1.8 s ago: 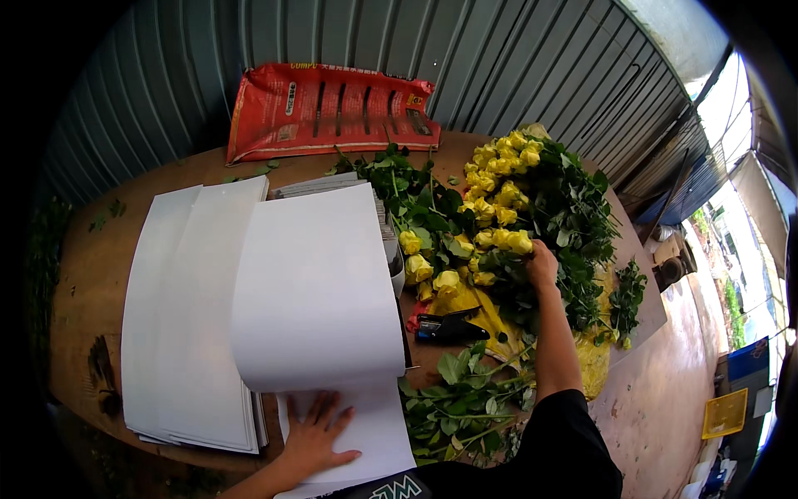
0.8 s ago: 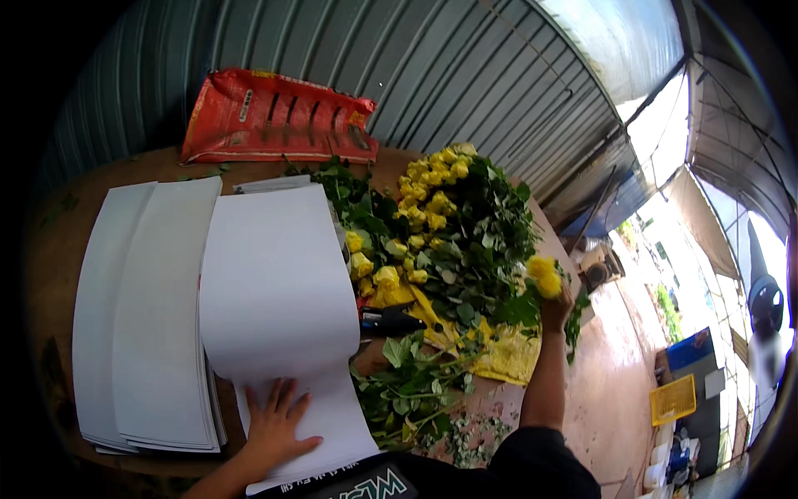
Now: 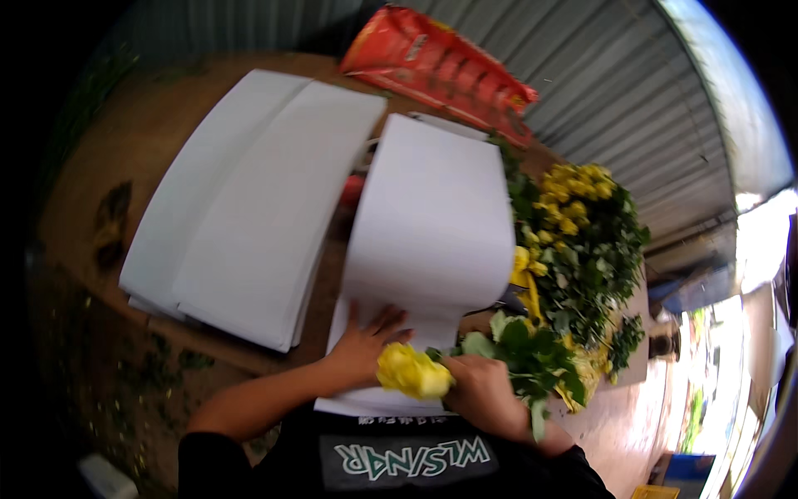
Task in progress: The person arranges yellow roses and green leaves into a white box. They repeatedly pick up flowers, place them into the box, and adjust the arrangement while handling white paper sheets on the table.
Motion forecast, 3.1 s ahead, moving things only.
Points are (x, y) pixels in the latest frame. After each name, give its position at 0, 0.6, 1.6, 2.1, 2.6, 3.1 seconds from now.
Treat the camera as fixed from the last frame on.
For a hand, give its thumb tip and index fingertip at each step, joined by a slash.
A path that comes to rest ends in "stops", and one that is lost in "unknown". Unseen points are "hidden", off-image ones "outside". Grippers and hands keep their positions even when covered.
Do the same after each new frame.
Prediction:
white corrugated paper sheet: (421, 262) (432, 254) (424, 257) (414, 250) (419, 244) (415, 251)
pair of yellow roses: (430, 372) (399, 354) (384, 381) (377, 388) stops
pair of yellow roses: hidden hidden hidden (553, 262) (558, 257) (612, 324)
left hand: (396, 375)/(406, 332) (406, 377)/(416, 331) (371, 395)/(368, 365) (365, 398)/(361, 369) stops
right hand: (446, 383)/(448, 366) (413, 361)/(416, 340) (421, 379)/(417, 360) (556, 268)/(562, 262) (564, 276)/(569, 259) (607, 325)/(613, 315)

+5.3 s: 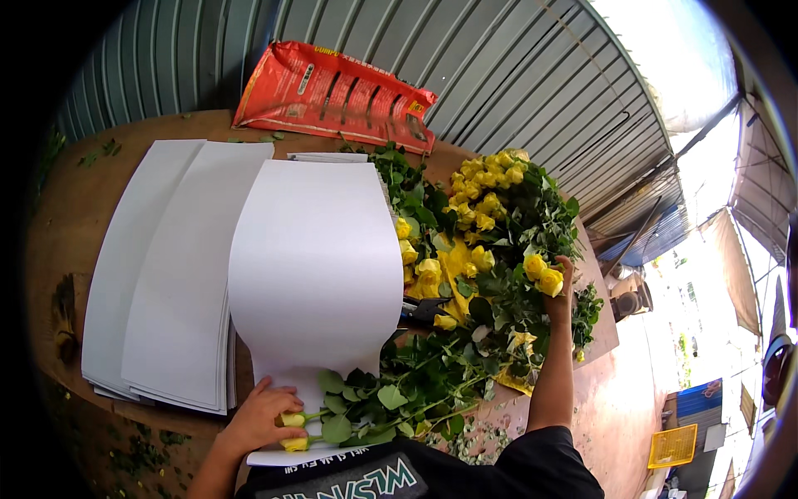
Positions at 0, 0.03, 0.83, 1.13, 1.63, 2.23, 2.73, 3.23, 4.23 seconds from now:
pair of yellow roses: (542, 277) (541, 277) (595, 276) (597, 268) (308, 381) (303, 378) (299, 385) (296, 386) (314, 389)
left hand: (305, 438)/(295, 413) (305, 437)/(295, 413) (303, 435)/(295, 412) (302, 433)/(296, 413) (305, 438)/(308, 411) (306, 438)/(311, 410) (303, 441)/(309, 414) (304, 439)/(311, 418) (312, 431)/(322, 416)
right hand: (539, 280)/(557, 257) (537, 280)/(555, 257) (588, 275)/(595, 262) (599, 273)/(607, 254) (329, 388)/(311, 356) (327, 394)/(310, 352) (325, 400)/(308, 362) (321, 399)/(305, 362) (340, 392)/(326, 381)

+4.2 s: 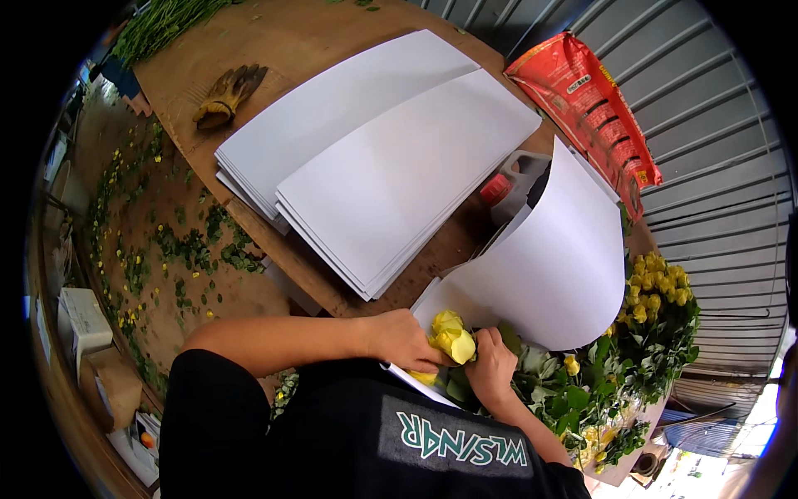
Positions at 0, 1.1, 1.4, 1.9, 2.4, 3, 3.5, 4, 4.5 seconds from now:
pair of yellow roses: (456, 338) (455, 320) (458, 318) (460, 325) (460, 322) (459, 320) (462, 319) (452, 316) (452, 320)
single yellow rose: hidden hidden hidden (613, 333) (645, 368) (553, 371) (589, 403) (479, 304) (463, 300)
left hand: (433, 372)/(448, 365) (421, 371)/(454, 338) (421, 359)/(454, 335) (426, 366)/(441, 338) (436, 359)/(441, 336) (440, 365)/(453, 341) (445, 364)/(451, 341) (443, 363)/(448, 344) (439, 357)/(451, 338)
right hand: (473, 356)/(475, 340) (472, 335)/(479, 331) (468, 342)/(470, 337) (617, 332)/(613, 331) (639, 375)/(648, 367) (565, 382)/(578, 361) (597, 390)/(585, 383) (494, 322)/(501, 316) (486, 319)/(487, 310)

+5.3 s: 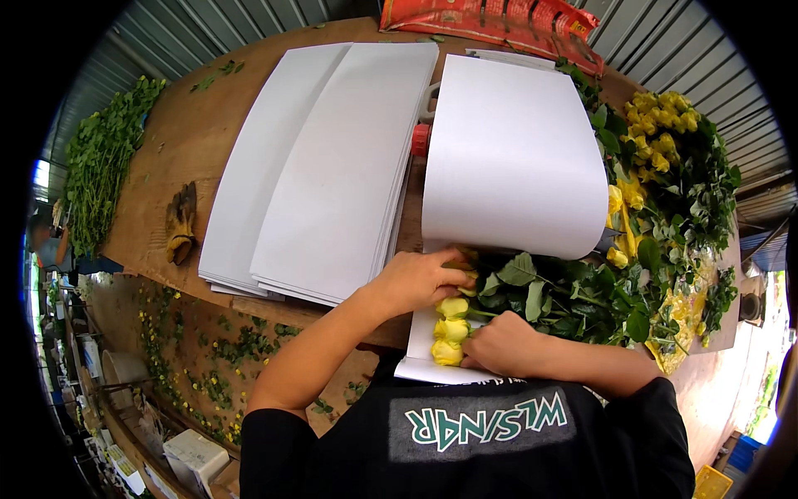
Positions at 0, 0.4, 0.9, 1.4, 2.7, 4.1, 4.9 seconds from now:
white corrugated paper sheet: (511, 193) (511, 193) (587, 149) (530, 339) (472, 302) (479, 315) (486, 308)
pair of yellow roses: hidden hidden hidden hidden hidden (691, 204) (738, 295)
left hand: (457, 294)/(466, 285) (452, 353)/(470, 287) (457, 349)/(479, 281) (454, 327)/(454, 293) (454, 382)/(454, 369) (460, 393)/(456, 380) (472, 387)/(462, 373)
right hand: (468, 365)/(486, 354) (470, 351)/(485, 343) (656, 195)/(614, 162) (483, 311)/(473, 262) (526, 433)/(501, 422) (695, 218)/(696, 205) (733, 296)/(744, 275)

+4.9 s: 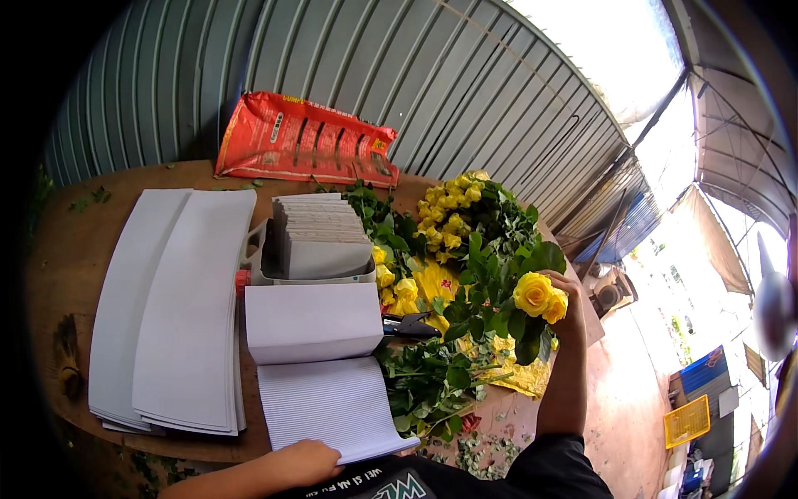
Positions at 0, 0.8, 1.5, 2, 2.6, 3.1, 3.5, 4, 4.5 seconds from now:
white corrugated paper sheet: (328, 409) (332, 406) (342, 393) (341, 397) (338, 398) (335, 400) (347, 395) stops
pair of yellow roses: (536, 299) (507, 224) (440, 222) (411, 188) (409, 248) (409, 243) (424, 241) stops
single yellow rose: (378, 256) (378, 256) (378, 256) (378, 256) (378, 256) (378, 256) (369, 251) (361, 257) (373, 210)
left hand: (342, 472)/(332, 466) (325, 478)/(326, 461) (331, 467)/(337, 465) (318, 475)/(333, 465) (310, 473)/(329, 459) (306, 471)/(322, 461) (324, 467)/(332, 463) (335, 461)/(330, 463) (329, 459)/(327, 460)
right hand: (528, 304)/(530, 284) (498, 228)/(506, 229) (440, 235)/(441, 238) (402, 187)/(394, 174) (394, 252)/(391, 257) (392, 235)/(385, 237) (361, 236)/(368, 223) (351, 249)/(361, 246) (373, 201)/(363, 208)

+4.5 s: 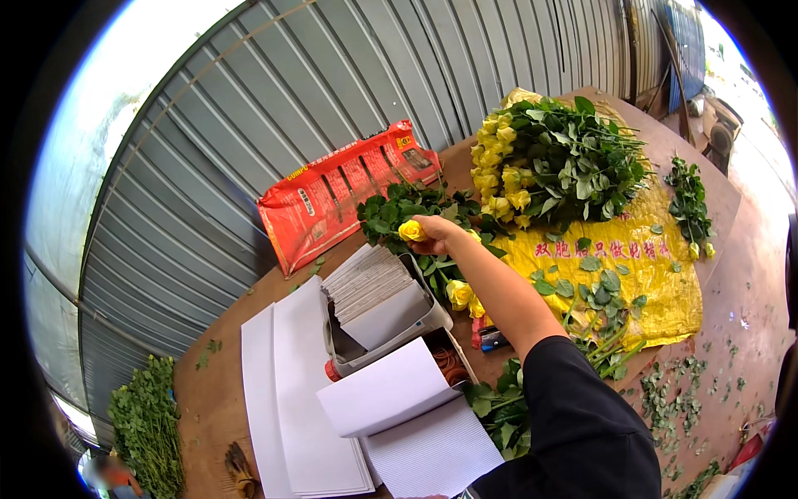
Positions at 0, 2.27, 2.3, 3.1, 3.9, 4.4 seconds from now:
white corrugated paper sheet: (431, 449) (434, 450) (434, 449) (417, 469) stops
single yellow rose: (411, 231) (271, 275) (268, 281) (259, 391) (250, 452) (287, 412)
left hand: outside outside/(453, 495) outside/(453, 495) outside/(440, 479) (276, 463)/(262, 469) outside
right hand: (408, 219)/(404, 232) (303, 263)/(292, 250) (302, 268)/(290, 254) (304, 368)/(278, 360) (307, 404)/(274, 400) (327, 393)/(297, 380)

